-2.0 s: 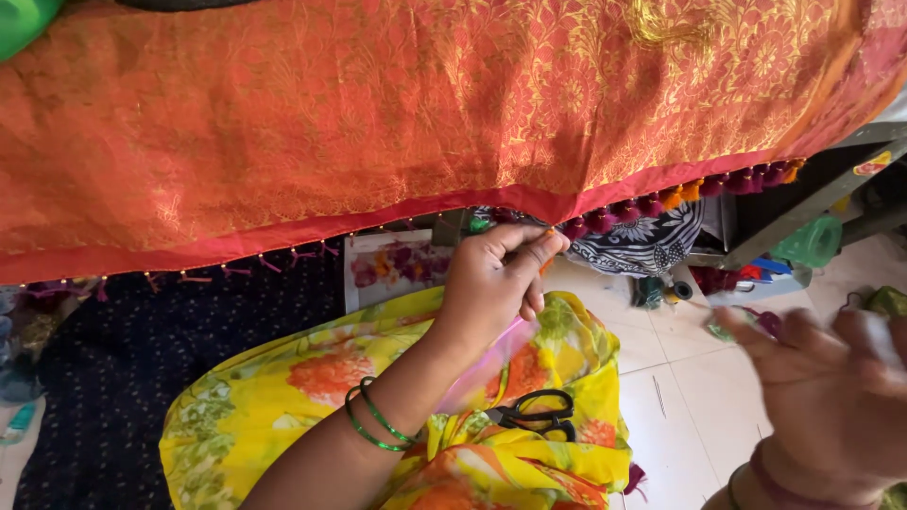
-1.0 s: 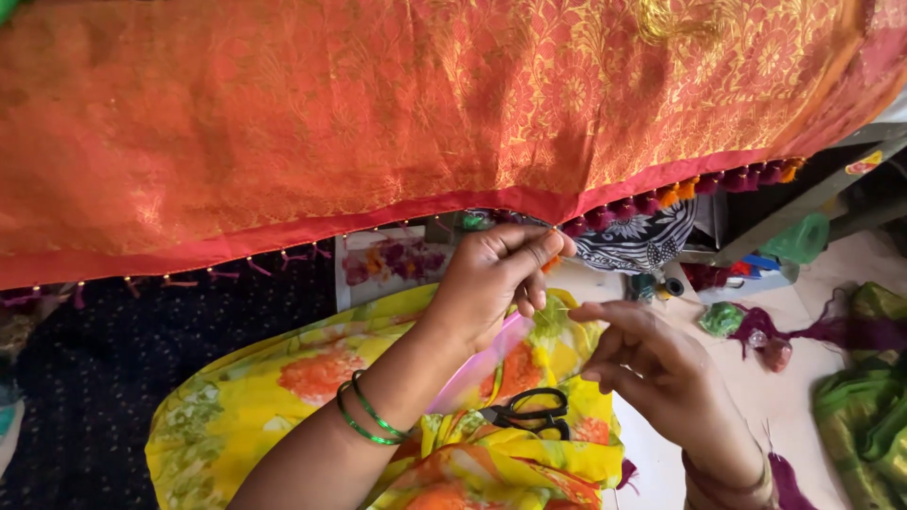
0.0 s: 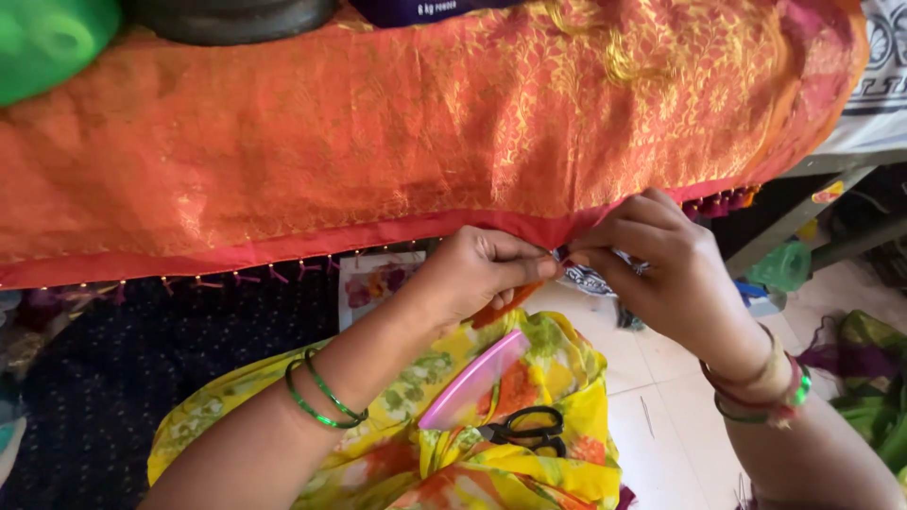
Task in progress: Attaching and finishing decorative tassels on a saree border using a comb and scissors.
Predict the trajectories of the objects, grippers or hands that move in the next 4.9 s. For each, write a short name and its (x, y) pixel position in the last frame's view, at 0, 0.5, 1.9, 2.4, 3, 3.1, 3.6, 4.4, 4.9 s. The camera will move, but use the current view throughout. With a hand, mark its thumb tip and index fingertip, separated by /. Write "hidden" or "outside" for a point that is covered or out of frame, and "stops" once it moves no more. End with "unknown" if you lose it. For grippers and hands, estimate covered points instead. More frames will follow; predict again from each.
orange thread bundle: (510, 300) (528, 253) (501, 266) (500, 264) (498, 262) (494, 265) (500, 262) (516, 284) (519, 274)
left hand: (549, 268)/(552, 272) (527, 260)/(535, 261) (518, 265)/(516, 255) (523, 261)/(520, 260) (517, 264)/(515, 252) (514, 262)/(510, 251) (515, 259)/(516, 251) (512, 241)/(510, 248) (517, 251)/(509, 249)
right hand: (590, 259)/(585, 247) (525, 249)/(501, 231) (544, 253)/(518, 241) (543, 242)/(534, 221) (556, 271)/(535, 260) (538, 251)/(515, 240) (534, 238)/(512, 220) (544, 254)/(539, 255) (539, 255)/(536, 253)

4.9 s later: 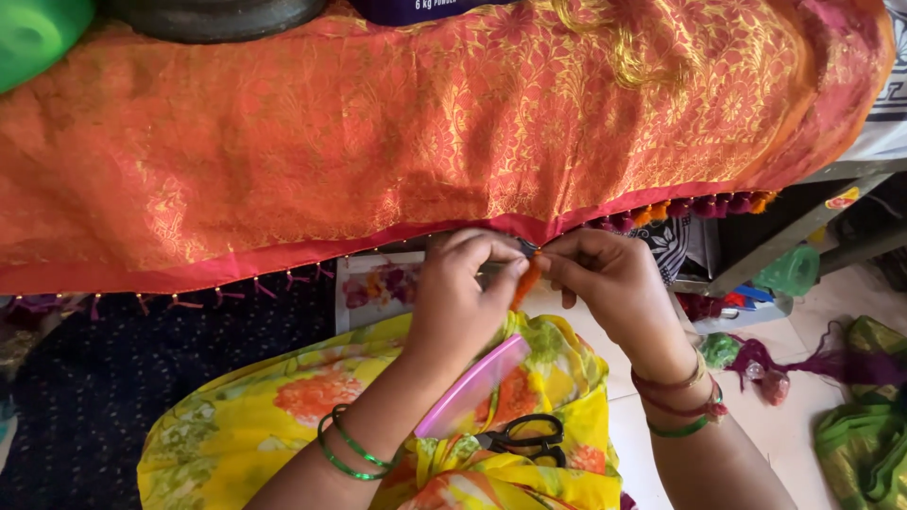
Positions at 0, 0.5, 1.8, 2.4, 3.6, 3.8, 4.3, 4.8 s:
orange thread bundle: (523, 285) (517, 285) (551, 278) hidden (551, 297) (553, 267) (550, 313) (543, 289)
left hand: (520, 262)/(512, 260) (551, 282)/(546, 277) (541, 296)/(545, 289) (534, 282)/(568, 247) (551, 280)/(547, 278) (560, 289)/(558, 278) (549, 277)/(543, 274) (559, 284)/(553, 277)
right hand: (544, 265)/(540, 262) (570, 281)/(565, 272) (582, 260)/(579, 256) (573, 283)/(569, 275) (587, 297)/(575, 282) (593, 294)/(585, 277) (570, 278)/(563, 262) (590, 284)/(586, 267)

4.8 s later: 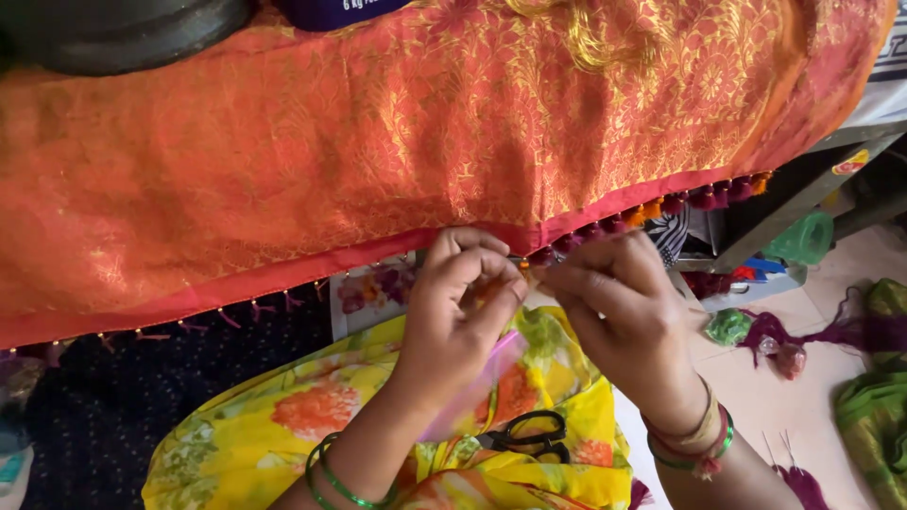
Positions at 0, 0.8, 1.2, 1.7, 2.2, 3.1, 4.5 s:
black-handled scissors: (514, 438) (514, 438) (514, 438) (514, 438) (514, 438) (522, 445) (681, 310)
orange thread bundle: (505, 295) (518, 294) (526, 315) (509, 292) (503, 281) (489, 284) (479, 268)
left hand: (521, 288)/(515, 281) (533, 297)/(526, 290) (526, 285)/(514, 280) (492, 267)/(485, 271) (496, 277)/(486, 278) (486, 269)/(476, 271) (484, 236)/(493, 216)
right hand: (555, 285)/(547, 269) (592, 276)/(591, 254) (572, 282)/(566, 274) (556, 285)/(561, 287) (533, 442)/(525, 431) (579, 471)/(562, 447) (721, 393)/(732, 370)

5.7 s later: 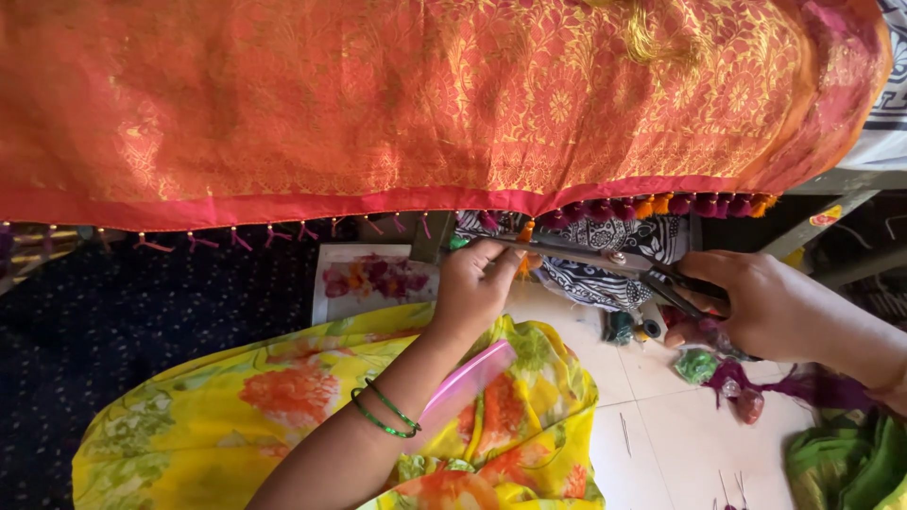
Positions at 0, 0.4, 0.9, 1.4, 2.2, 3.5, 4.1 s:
black-handled scissors: (631, 265) (623, 264) (621, 270) (538, 467) (507, 473) stops
pink comb: (465, 385) (465, 385) (465, 385) (465, 385) (468, 377) (443, 395) (443, 395)
orange thread bundle: (526, 261) (526, 263) (526, 263) (511, 310) (433, 333) (401, 321) (563, 355)
left hand: (521, 251)/(532, 251) (522, 253)/(533, 252) (519, 251)/(528, 253) (509, 306)/(521, 306) (429, 321)/(446, 323) (424, 338)/(412, 293) (427, 377)/(425, 333)
right hand: (685, 325)/(673, 273) (646, 336)/(669, 287) (652, 340)/(677, 304) (591, 505)/(575, 468) (444, 396)/(426, 401) (421, 323)/(415, 313) (517, 369)/(513, 355)

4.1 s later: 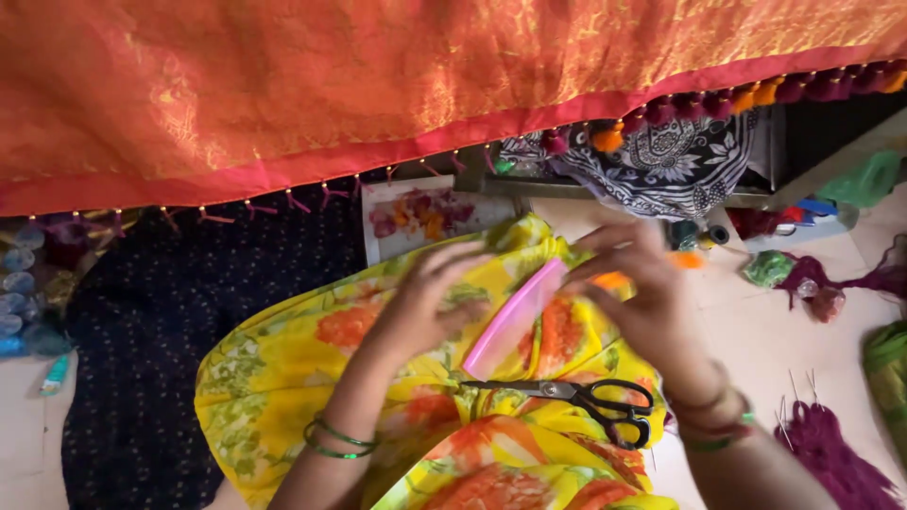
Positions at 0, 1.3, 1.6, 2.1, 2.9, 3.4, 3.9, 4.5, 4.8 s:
pink comb: (514, 317) (655, 233) (582, 299) (686, 252) (693, 262) (683, 254) (599, 282) (646, 271) (581, 307)
orange thread bundle: (638, 272) (546, 215) (573, 210) (644, 267) (604, 302) (586, 305) (579, 313) (580, 307) (571, 306)
left hand: (487, 305)/(480, 260) (541, 201)/(540, 199) (725, 176)/(725, 167) (623, 301)/(625, 298) (559, 330)/(560, 329) (542, 336)/(545, 335) (541, 339)/(544, 337) (535, 338)/(535, 339) (519, 339)/(521, 338)
right hand: (585, 290)/(581, 276) (687, 266)/(682, 256) (655, 316)/(637, 295) (720, 311)/(720, 301) (685, 318)/(690, 309) (674, 309)/(678, 299) (654, 322)/(657, 300) (663, 321)/(667, 306) (634, 353)/(622, 324)

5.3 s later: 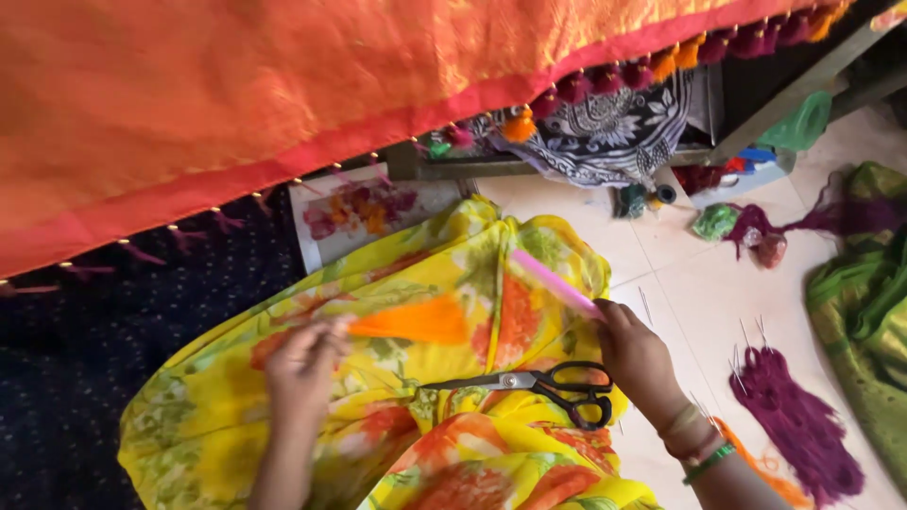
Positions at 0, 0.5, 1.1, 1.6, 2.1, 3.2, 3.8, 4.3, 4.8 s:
pink comb: (556, 283) (490, 357) stops
orange thread bundle: (411, 322) (474, 310) (536, 233) (578, 227) (564, 242) (542, 194) hidden hidden hidden
left hand: (342, 330)/(347, 322) (460, 320)/(458, 314) (468, 296)/(460, 300) (479, 172)/(484, 139) (487, 155)/(488, 145) (520, 201)/(516, 190) (521, 205)/(518, 196) stops
right hand: (597, 329)/(596, 306) (498, 329)/(482, 298) (663, 128)/(652, 132) (637, 167)/(632, 156) (608, 182)/(602, 172) (566, 181)/(545, 162) stops

